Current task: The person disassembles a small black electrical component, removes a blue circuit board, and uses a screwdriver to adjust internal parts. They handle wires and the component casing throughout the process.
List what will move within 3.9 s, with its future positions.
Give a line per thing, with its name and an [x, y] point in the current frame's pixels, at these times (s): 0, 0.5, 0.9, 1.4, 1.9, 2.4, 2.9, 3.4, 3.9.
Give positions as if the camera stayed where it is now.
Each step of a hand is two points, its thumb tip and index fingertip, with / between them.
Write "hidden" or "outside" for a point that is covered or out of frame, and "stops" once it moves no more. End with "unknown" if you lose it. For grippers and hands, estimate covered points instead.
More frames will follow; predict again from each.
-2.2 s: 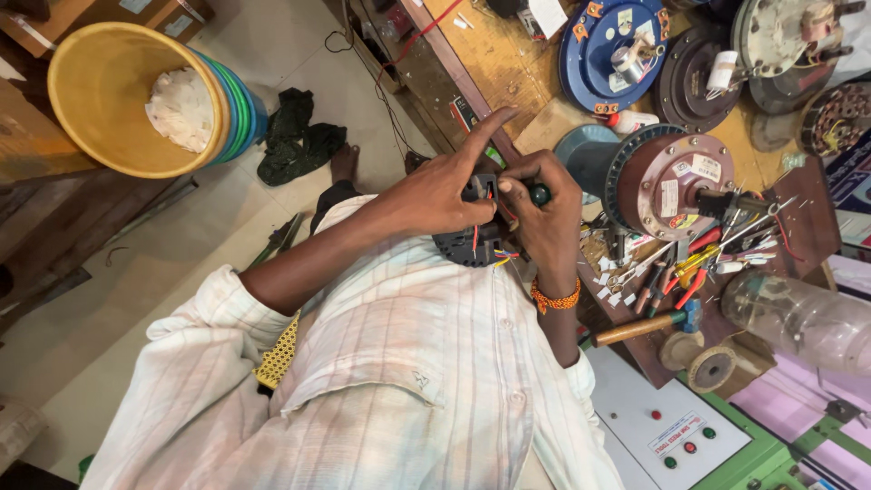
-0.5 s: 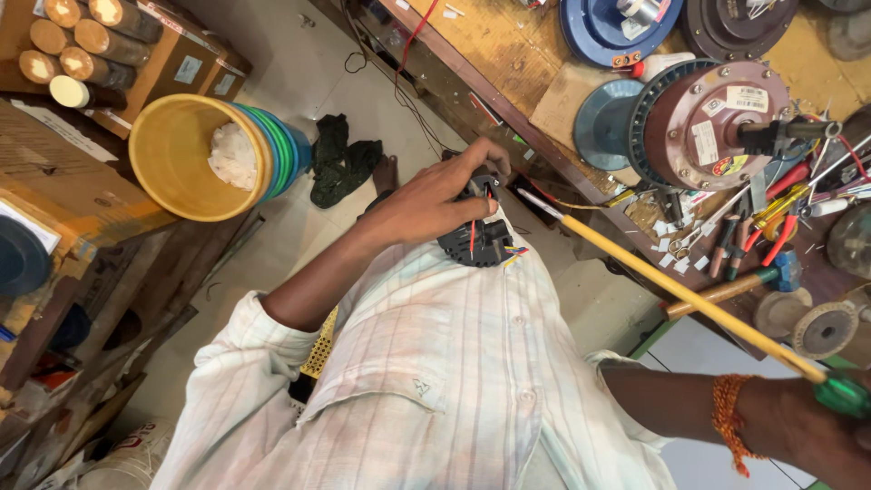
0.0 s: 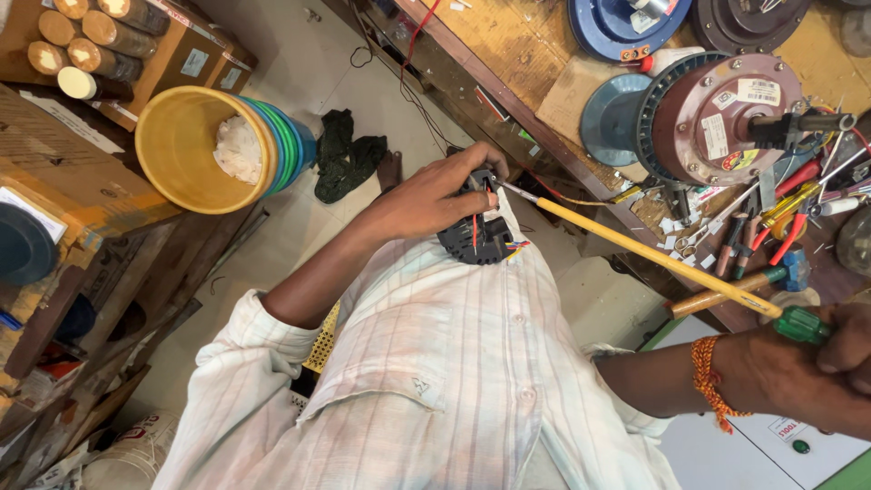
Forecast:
long yellow screwdriver with green handle: [687, 272] [688, 274] [674, 286] [677, 272] [666, 262] [655, 246] [649, 259] [657, 259] [629, 269]
left hand: [494, 202]/[499, 171] [497, 203]/[503, 175] [493, 199]/[496, 143] [498, 202]/[504, 126] [494, 197]/[497, 133] [493, 191]/[492, 129] [500, 195]/[499, 129] [503, 200]/[501, 132] [497, 200]/[493, 129]
right hand: outside/[856, 384] outside/[858, 392] outside outside outside [825, 337]/[861, 283] [811, 382]/[843, 311] [758, 365]/[751, 315] [755, 391]/[783, 332]

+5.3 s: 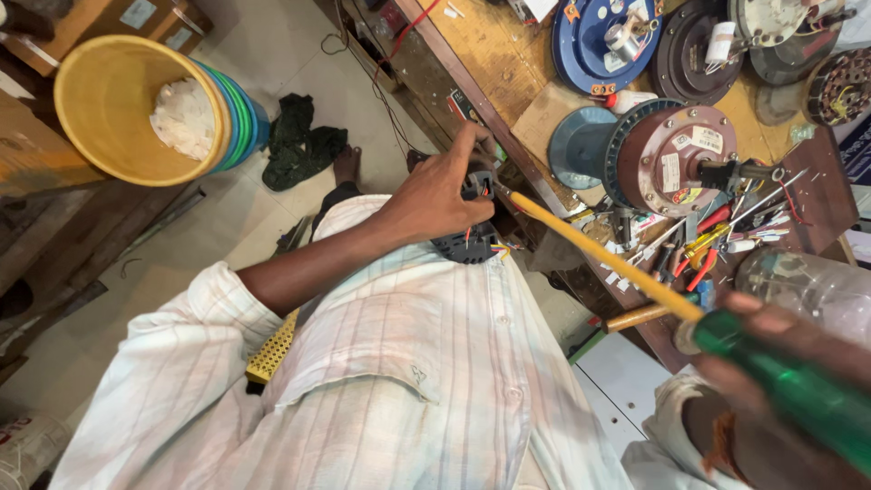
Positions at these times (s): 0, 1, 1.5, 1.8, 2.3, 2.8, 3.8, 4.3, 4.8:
black round electrical component with coloured wires: [467, 223] [477, 221] [473, 218] [481, 219] [476, 201] [506, 247] [530, 178] [563, 122] [657, 105]
long yellow screwdriver with green handle: [629, 272] [624, 308] outside [723, 297] [708, 227] [723, 208] stops
left hand: [483, 206]/[482, 145] [492, 210]/[503, 153] [483, 209]/[489, 179] [467, 219]/[483, 181] [457, 149]/[470, 140] [522, 200]/[520, 207] [522, 182]/[510, 122] [563, 99]/[565, 71] [667, 74]/[673, 57]
right hand: [751, 348]/[795, 309] [724, 456]/[734, 379] outside [674, 338]/[686, 320] [686, 278]/[692, 260] [568, 279]/[569, 250] [579, 247]/[585, 242] [658, 274]/[650, 273] [705, 282]/[695, 274]

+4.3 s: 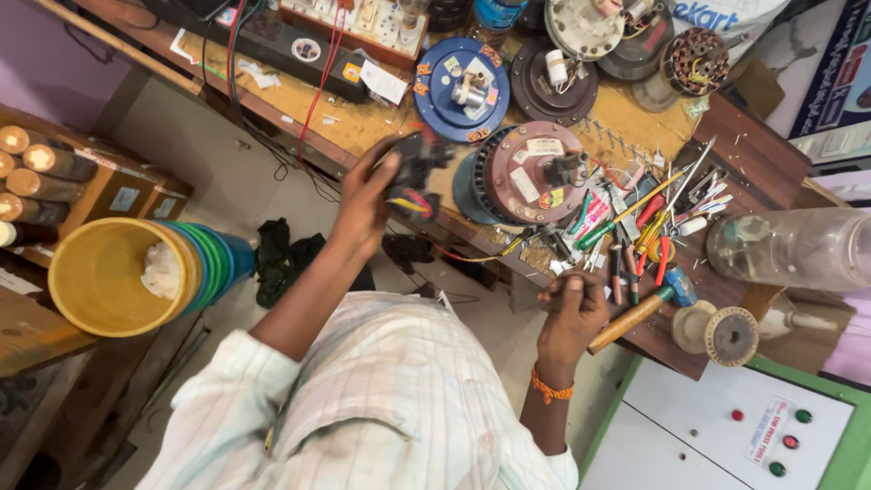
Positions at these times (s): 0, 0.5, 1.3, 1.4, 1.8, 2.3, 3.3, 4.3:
black round electrical component with coloured wires: [412, 174] [483, 135] [521, 129] [525, 135] [528, 133] [534, 148] [544, 162] [546, 159]
left hand: [395, 156]/[401, 135] [474, 109]/[482, 95] [512, 100]/[520, 88] [516, 105]/[525, 96] [524, 106]/[527, 97] [529, 110]/[535, 109] [549, 127]/[557, 121] [552, 128]/[566, 124]
right hand: [573, 278]/[566, 279] [595, 270]/[586, 267] [606, 217]/[658, 196] [588, 202]/[642, 173] [592, 196]/[599, 179] [573, 159]/[568, 133] [620, 173]/[615, 171] [556, 192]/[593, 158]

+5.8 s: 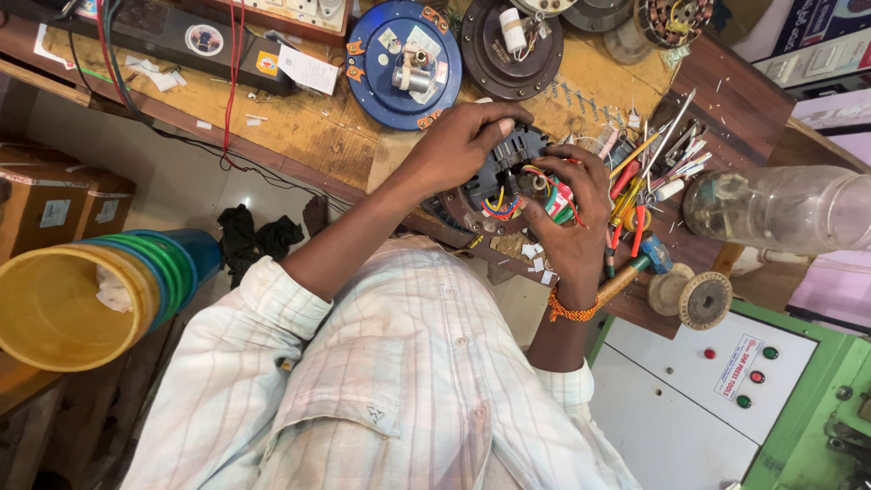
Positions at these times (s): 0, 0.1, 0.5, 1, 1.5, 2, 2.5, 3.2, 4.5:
long yellow screwdriver with green handle: [633, 155] [633, 155] [633, 155] [633, 155] [633, 155] [633, 155] [633, 155] [633, 155] [746, 292]
left hand: [512, 125]/[527, 115] [512, 124]/[526, 113] [514, 134]/[527, 118] [508, 143]/[511, 99] [508, 198]/[498, 110] [513, 211]/[502, 90] [526, 207]/[491, 101] [496, 208]/[504, 169] [478, 198]/[482, 160]
right hand: [520, 206]/[539, 165] [522, 205]/[540, 165] [518, 202]/[543, 167] [515, 199]/[541, 165] [514, 199]/[613, 121] [523, 195]/[657, 160] [535, 195]/[582, 141] [615, 226]/[620, 216] [665, 360]/[666, 350]

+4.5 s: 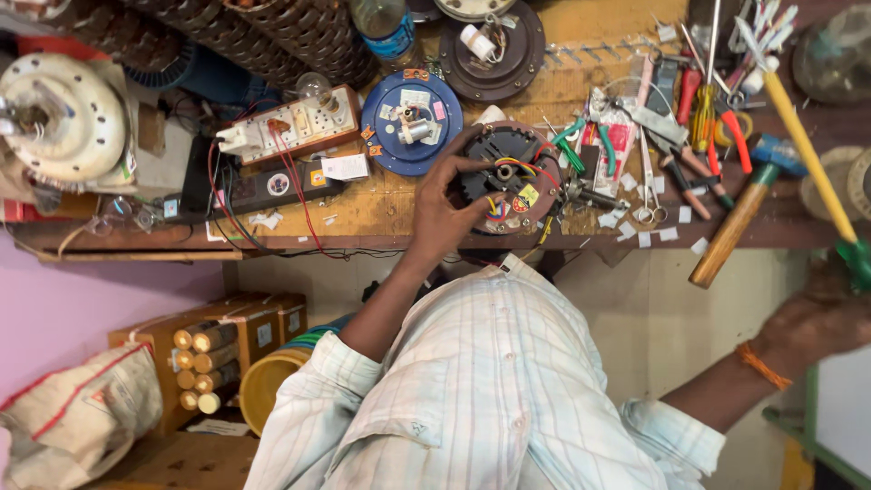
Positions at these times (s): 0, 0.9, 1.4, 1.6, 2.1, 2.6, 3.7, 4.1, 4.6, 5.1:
black round electrical component with coloured wires: [498, 163] [479, 160] [487, 159] [484, 160] [483, 157] [486, 158] [500, 163] stops
long yellow screwdriver with green handle: [814, 163] [611, 322] [611, 310] [605, 306] [604, 309] [632, 345] [573, 298] [563, 289] [571, 294] [566, 279]
left hand: [501, 199]/[487, 165] [481, 188]/[468, 158] [478, 191]/[472, 158] [480, 191]/[472, 159] [477, 187]/[471, 156] [480, 189]/[476, 158] [499, 194]/[489, 159] stops
right hand: [855, 278]/[859, 265] [669, 380]/[675, 385] [668, 362]/[673, 369] [663, 358]/[671, 364] [656, 361]/[662, 366] [670, 404]/[732, 405] [719, 379]/[776, 384] [717, 368]/[783, 376] [705, 370]/[794, 398] [701, 359]/[781, 377]

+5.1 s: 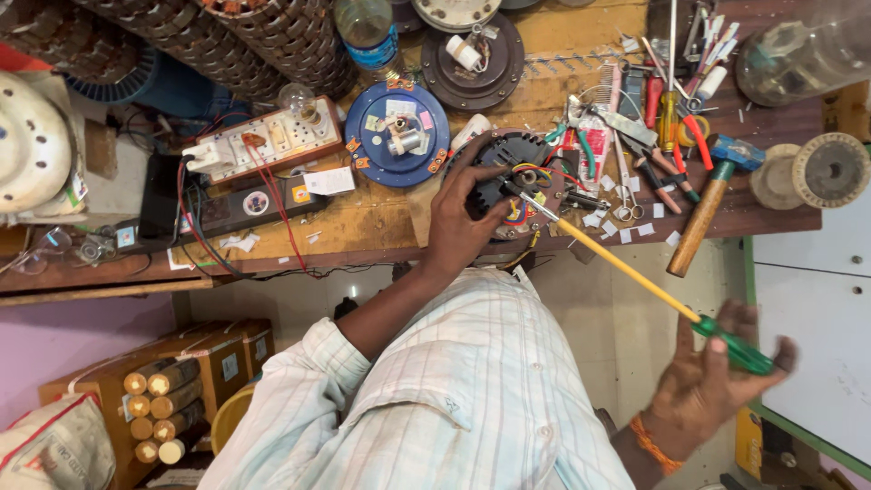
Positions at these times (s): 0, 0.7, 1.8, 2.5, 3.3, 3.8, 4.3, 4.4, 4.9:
black round electrical component with coloured wires: [509, 173] [512, 171] [533, 162] [535, 162] [516, 171] [509, 172] [514, 165] [507, 177] [491, 180]
long yellow screwdriver with green handle: [641, 279] [648, 283] [675, 261] [676, 257] [653, 284] [652, 289] [651, 294] [650, 295] [611, 301]
left hand: [512, 203]/[501, 169] [513, 202]/[503, 169] [544, 199]/[530, 163] [547, 197]/[532, 161] [517, 209]/[503, 176] [527, 203]/[511, 170] [522, 206]/[509, 169] [507, 212]/[498, 176] [495, 210]/[480, 179]
right hand: [712, 342]/[776, 351] [718, 340]/[812, 360] [760, 345]/[782, 331] [752, 304]/[797, 304] [712, 345]/[810, 364] unknown

